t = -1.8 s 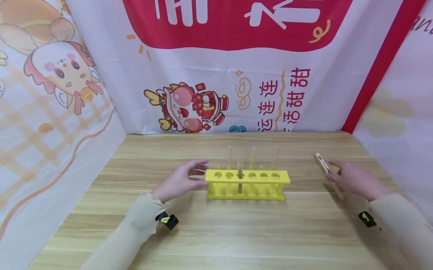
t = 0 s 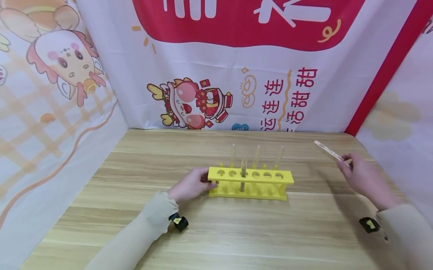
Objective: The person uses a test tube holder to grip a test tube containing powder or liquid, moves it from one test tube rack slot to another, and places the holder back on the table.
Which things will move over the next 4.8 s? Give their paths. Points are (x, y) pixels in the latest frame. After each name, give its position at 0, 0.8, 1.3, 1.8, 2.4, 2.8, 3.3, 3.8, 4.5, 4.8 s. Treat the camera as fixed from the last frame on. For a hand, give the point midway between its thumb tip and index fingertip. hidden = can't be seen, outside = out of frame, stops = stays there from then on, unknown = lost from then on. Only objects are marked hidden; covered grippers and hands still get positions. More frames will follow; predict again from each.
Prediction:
wooden test tube holder: (334, 154) (296, 154) (267, 154) (260, 154) (257, 156) (256, 161) (255, 169) stops
right hand: (334, 161) (302, 162) (275, 162) (268, 159) (266, 161) (266, 165) (265, 171) stops

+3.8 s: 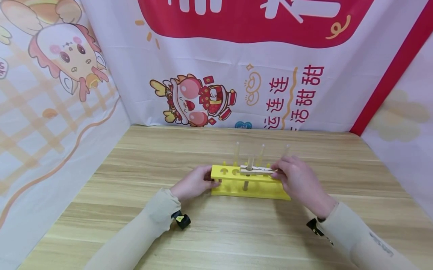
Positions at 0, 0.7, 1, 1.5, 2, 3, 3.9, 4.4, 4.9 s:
wooden test tube holder: (262, 171) (262, 171) (262, 170) (263, 163) (270, 153) (285, 149) (280, 155) (276, 161) (273, 169)
test tube with brown powder: (248, 172) (249, 172) (248, 171) (250, 164) (254, 155) (268, 150) (265, 157) (262, 164) (259, 169)
right hand: (268, 172) (268, 173) (269, 172) (271, 166) (278, 157) (293, 154) (287, 161) (283, 166) (281, 172)

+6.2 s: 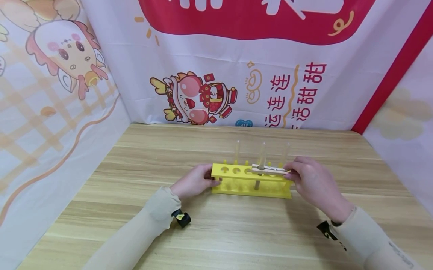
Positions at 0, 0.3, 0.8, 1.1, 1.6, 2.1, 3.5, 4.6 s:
wooden test tube holder: (274, 170) (274, 171) (274, 168) (277, 164) (281, 153) (300, 134) hidden (345, 163)
right hand: (281, 172) (282, 173) (282, 171) (285, 168) (290, 158) (306, 143) unknown

